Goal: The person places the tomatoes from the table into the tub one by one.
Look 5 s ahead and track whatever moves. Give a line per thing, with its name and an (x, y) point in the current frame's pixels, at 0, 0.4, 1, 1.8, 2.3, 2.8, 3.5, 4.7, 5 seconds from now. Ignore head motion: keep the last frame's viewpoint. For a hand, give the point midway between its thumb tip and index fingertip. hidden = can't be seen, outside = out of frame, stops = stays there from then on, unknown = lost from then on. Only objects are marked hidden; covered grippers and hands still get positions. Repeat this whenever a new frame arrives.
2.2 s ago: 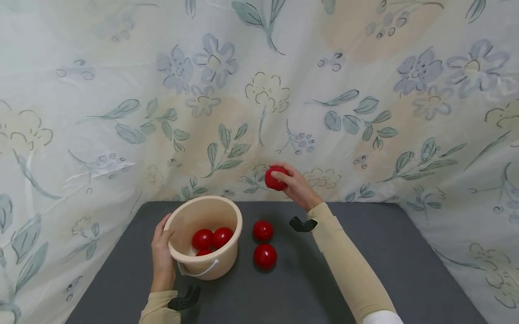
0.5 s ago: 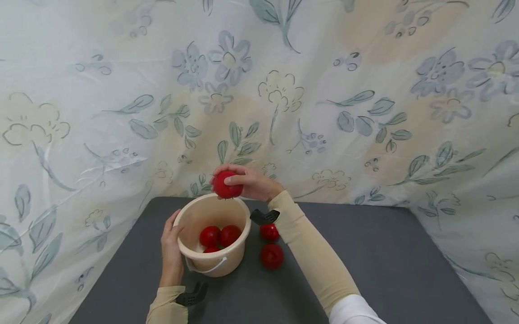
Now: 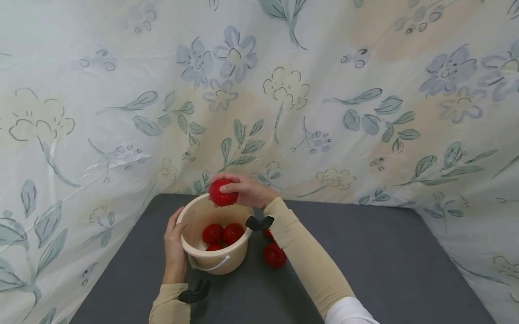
red tomato: (224, 193) (223, 200) (228, 243) stops
red tomato: (275, 256) (275, 256) (275, 256) (275, 256) (275, 256) (275, 256) (275, 256) (277, 253) (283, 249)
right hand: (215, 190) (214, 199) (217, 193) (247, 189) (272, 208) (273, 232) (270, 244) (268, 252) (275, 246)

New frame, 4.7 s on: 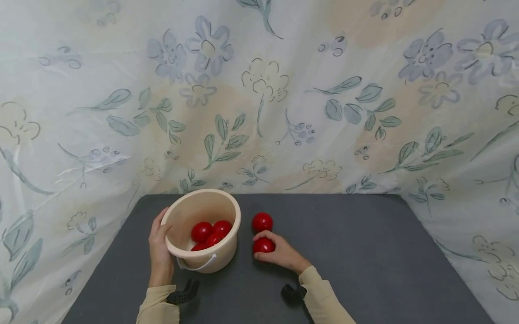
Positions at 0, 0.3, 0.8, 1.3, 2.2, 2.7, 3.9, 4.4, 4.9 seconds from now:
red tomato: (264, 248) (270, 244) (271, 227) (265, 194) (243, 177) (215, 184) (206, 206) (206, 209) (190, 234)
right hand: (256, 248) (262, 241) (262, 219) (256, 186) (233, 169) (204, 178) (195, 201) (193, 204) (194, 196)

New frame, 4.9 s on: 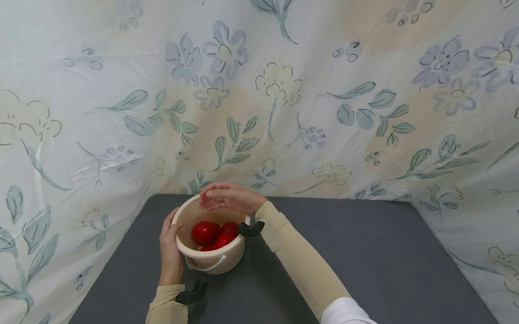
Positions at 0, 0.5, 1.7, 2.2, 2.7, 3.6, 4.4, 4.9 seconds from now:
red tomato: (270, 229) (270, 229) (270, 229) (270, 229) (270, 224) (269, 226) (277, 221) (273, 214)
right hand: (205, 196) (217, 169) (273, 187) (269, 208) (264, 216) (262, 224) (271, 215) (268, 205)

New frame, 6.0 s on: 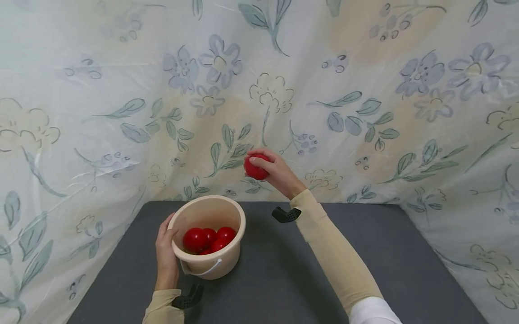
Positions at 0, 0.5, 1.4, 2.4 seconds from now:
red tomato: (258, 166) (232, 176) (216, 200) (216, 221)
right hand: (250, 158) (224, 170) (206, 197) (207, 195)

